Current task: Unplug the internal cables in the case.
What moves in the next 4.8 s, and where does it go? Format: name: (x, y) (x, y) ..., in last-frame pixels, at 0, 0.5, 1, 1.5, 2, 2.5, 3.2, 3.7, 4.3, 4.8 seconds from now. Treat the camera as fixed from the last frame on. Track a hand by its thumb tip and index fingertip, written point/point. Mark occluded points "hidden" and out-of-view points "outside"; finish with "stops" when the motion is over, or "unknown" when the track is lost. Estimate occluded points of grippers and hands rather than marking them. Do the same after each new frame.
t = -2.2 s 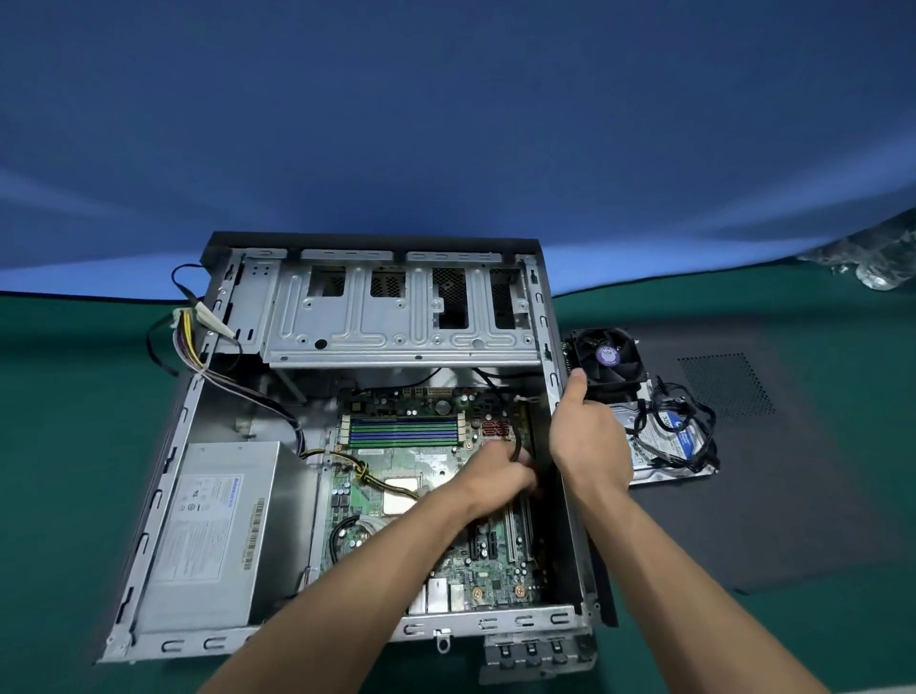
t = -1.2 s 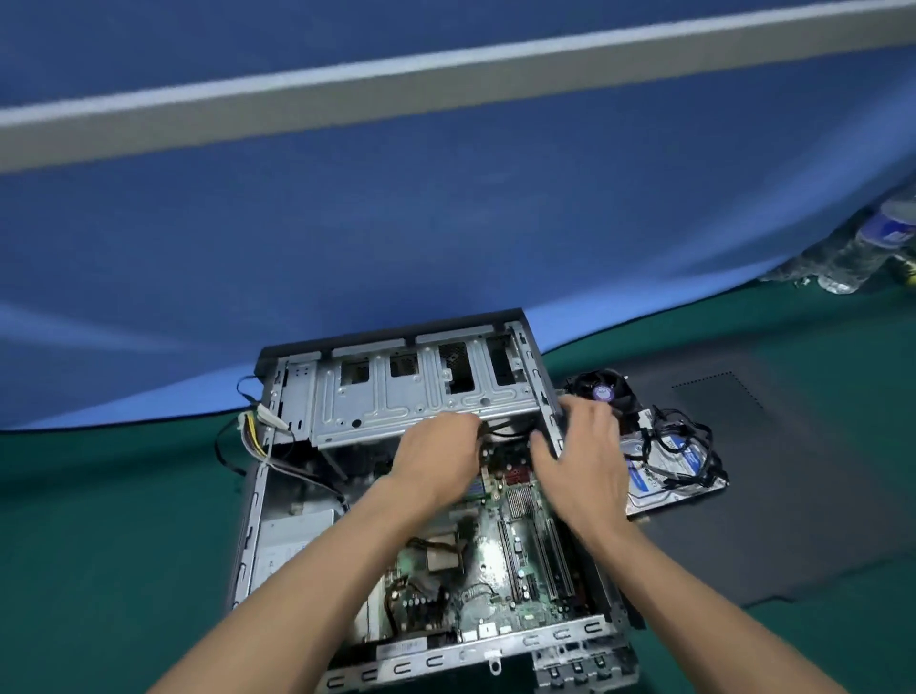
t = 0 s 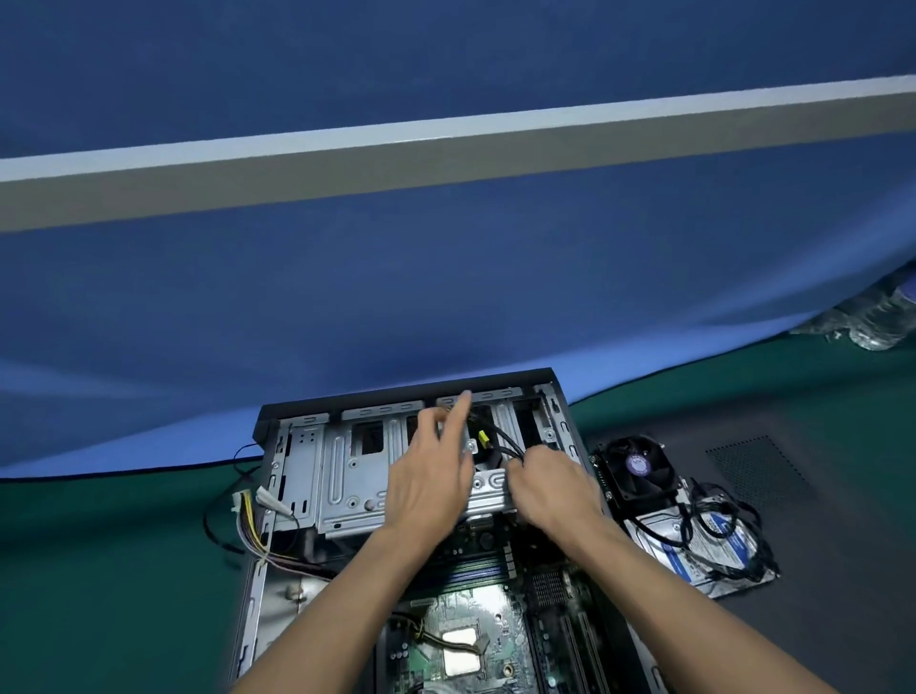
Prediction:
black cable bundle with yellow connector: (502, 444) (517, 450) (508, 446) (495, 455) (482, 463) (502, 481) stops
black cable with green connector: hidden hidden hidden hidden hidden hidden hidden (505, 522) (515, 468) (484, 444)
left hand: (467, 443)/(462, 387) (493, 437)/(495, 417) (472, 462)/(489, 431) (412, 470)/(409, 472) (405, 475)/(406, 481) (413, 548)/(409, 555) (388, 571)/(382, 577) (424, 577)/(399, 584) (456, 484)/(442, 509) (456, 475)/(439, 500)
right hand: (513, 448)/(519, 477) (529, 454)/(533, 490) (524, 447)/(529, 471) (478, 463)/(490, 459) (485, 446)/(497, 451) (488, 545)/(489, 557) (509, 580)/(503, 580) (485, 573)/(489, 559) (525, 465)/(529, 489) (491, 444)/(497, 468)

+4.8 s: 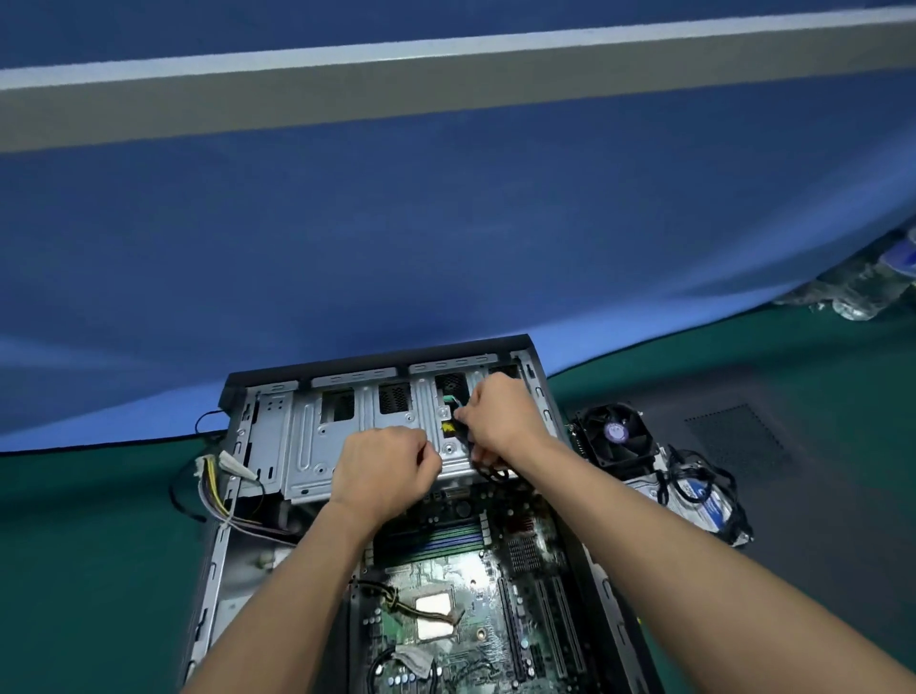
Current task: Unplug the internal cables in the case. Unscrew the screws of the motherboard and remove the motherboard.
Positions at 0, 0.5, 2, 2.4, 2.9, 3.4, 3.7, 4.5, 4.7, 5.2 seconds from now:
black cable with green connector: (458, 411) (465, 445) (480, 469) stops
green RAM stick: (432, 528) (432, 528) (432, 528) (432, 528) (435, 529) (449, 526) (476, 537) (634, 642) (619, 638) (604, 618)
left hand: (429, 442)/(412, 467) (426, 445)/(412, 466) (424, 619)/(412, 519) (448, 601)/(408, 519) (396, 550)/(398, 523) (415, 530)/(411, 543) (465, 558)/(459, 584) (599, 515)/(612, 554) (597, 514)/(608, 553) (594, 517)/(602, 550)
right hand: (465, 411)/(470, 434) (448, 409)/(464, 416) (502, 577)/(486, 502) (502, 573)/(490, 504) (496, 584)/(487, 504) (479, 547)/(481, 513) (488, 537)/(481, 542) (610, 577)/(604, 579) (619, 585)/(609, 587) (622, 570)/(613, 537)

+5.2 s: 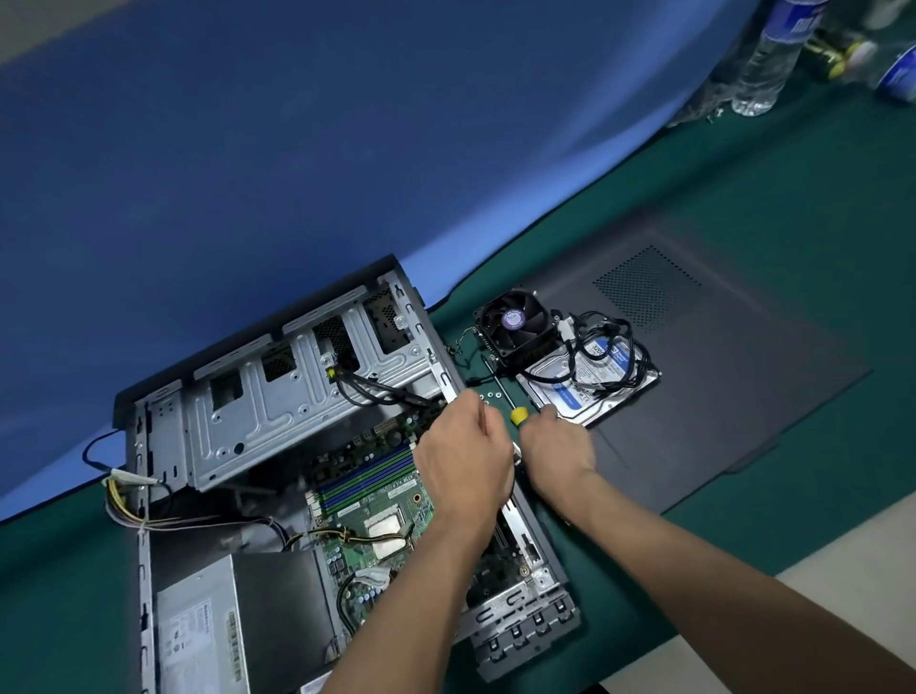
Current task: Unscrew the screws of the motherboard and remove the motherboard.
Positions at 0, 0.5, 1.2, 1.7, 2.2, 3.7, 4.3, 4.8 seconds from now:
green and yellow screwdriver: (521, 418) (530, 411) (383, 406) (412, 432) (431, 427) (416, 436) (420, 439) (424, 444)
left hand: (477, 408)/(478, 436) (476, 396)/(474, 417) (365, 417)/(368, 417) (372, 472)/(382, 451) (389, 493)/(398, 474) (386, 494)/(398, 493) (385, 502)/(397, 422) (393, 495)/(400, 426)
right hand: (545, 442)/(536, 416) (532, 423)/(554, 447) (363, 381)/(394, 364) (381, 417)/(387, 413) (394, 415)/(402, 412) (345, 410)/(386, 384) (371, 400)/(398, 392) (372, 416)/(396, 402)

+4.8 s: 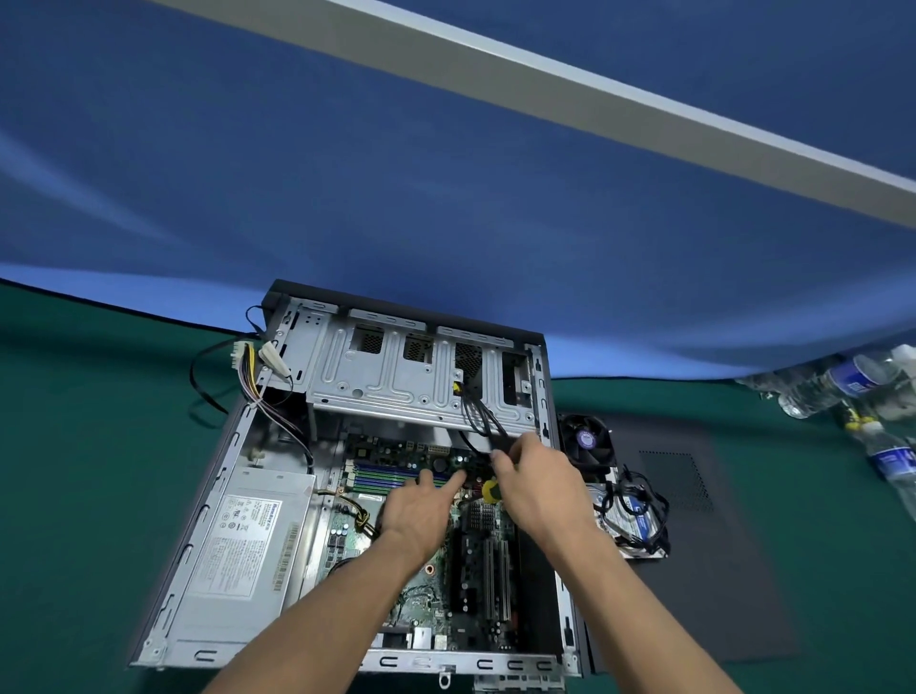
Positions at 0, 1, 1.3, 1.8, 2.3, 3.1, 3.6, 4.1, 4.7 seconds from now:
green and yellow screwdriver: (492, 491) (496, 486) (498, 489) (493, 487) (495, 483) (495, 485) (502, 485) (526, 471) (519, 477)
left hand: (420, 512)/(460, 460) (444, 499)/(463, 473) (436, 493)/(466, 468) (449, 495)/(464, 477) (445, 496)/(461, 479) (448, 495)/(464, 477) (447, 493)/(460, 482) stops
right hand: (500, 448)/(513, 449) (500, 457)/(514, 445) (509, 453)/(520, 447) (499, 448)/(508, 442) (504, 451)/(506, 449) (500, 443)/(514, 433) (514, 465)/(520, 450) (543, 491)/(551, 470) (536, 503)/(547, 471)

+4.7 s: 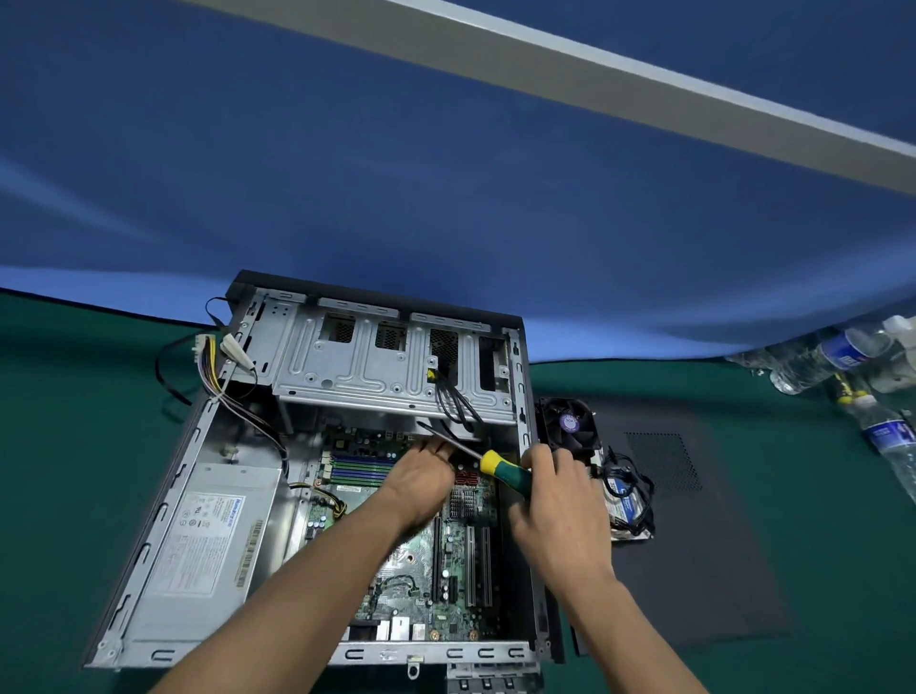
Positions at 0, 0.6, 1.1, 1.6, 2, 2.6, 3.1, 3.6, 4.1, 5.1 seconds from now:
green and yellow screwdriver: (494, 464) (485, 480) (486, 479) (493, 477) (552, 452) (624, 478) (600, 478) (526, 474) (525, 476) (515, 467)
left hand: (431, 477)/(438, 469) (428, 475)/(443, 465) (430, 475)/(444, 469) (460, 473)/(457, 466) (501, 437)/(503, 443) (573, 469)/(586, 488) (557, 464)/(564, 492) (539, 479)/(544, 495) (536, 490)/(546, 496) (489, 468)/(485, 460)
right hand: (512, 490)/(522, 457) (506, 507)/(521, 488) (508, 528)/(524, 504) (492, 494)/(521, 493) (532, 475)/(542, 465) (584, 478)/(587, 485) (568, 481)/(572, 488) (519, 480)/(515, 490) (517, 482)/(518, 492) (533, 453)/(556, 446)

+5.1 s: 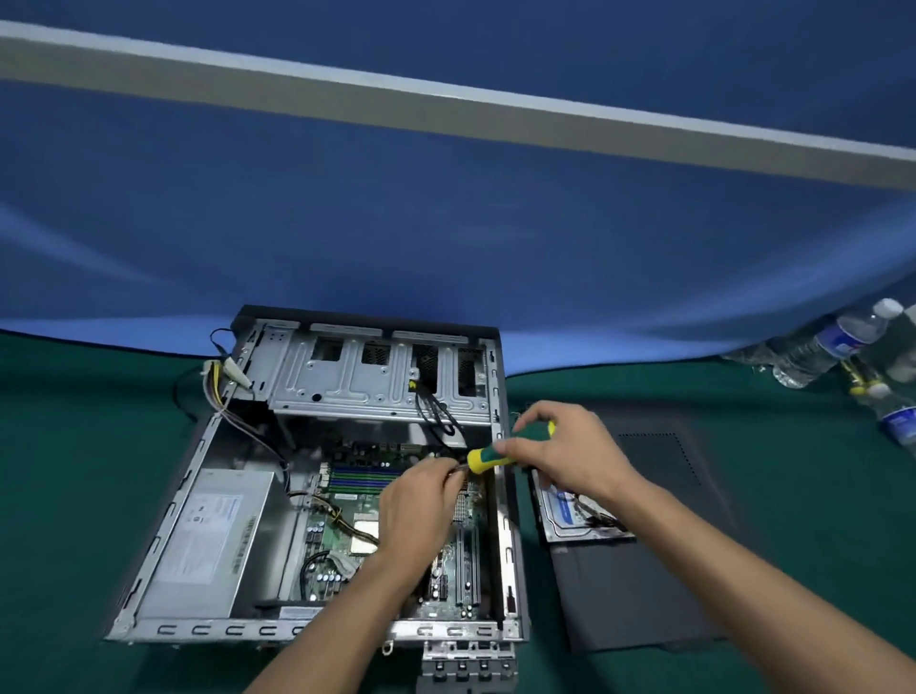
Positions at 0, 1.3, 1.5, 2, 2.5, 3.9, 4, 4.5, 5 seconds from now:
green and yellow screwdriver: (481, 459) (480, 464) (479, 465) (478, 467) (478, 464) (461, 451) stops
left hand: (461, 463)/(460, 457) (422, 530)/(428, 498) (422, 530)/(427, 498) (418, 531)/(422, 519) stops
right hand: (488, 442)/(512, 436) (472, 428)/(492, 429) (468, 429)/(490, 430) (466, 429)/(490, 430) (472, 422)/(489, 435) (454, 431)/(457, 416) (440, 433)/(455, 415) stops

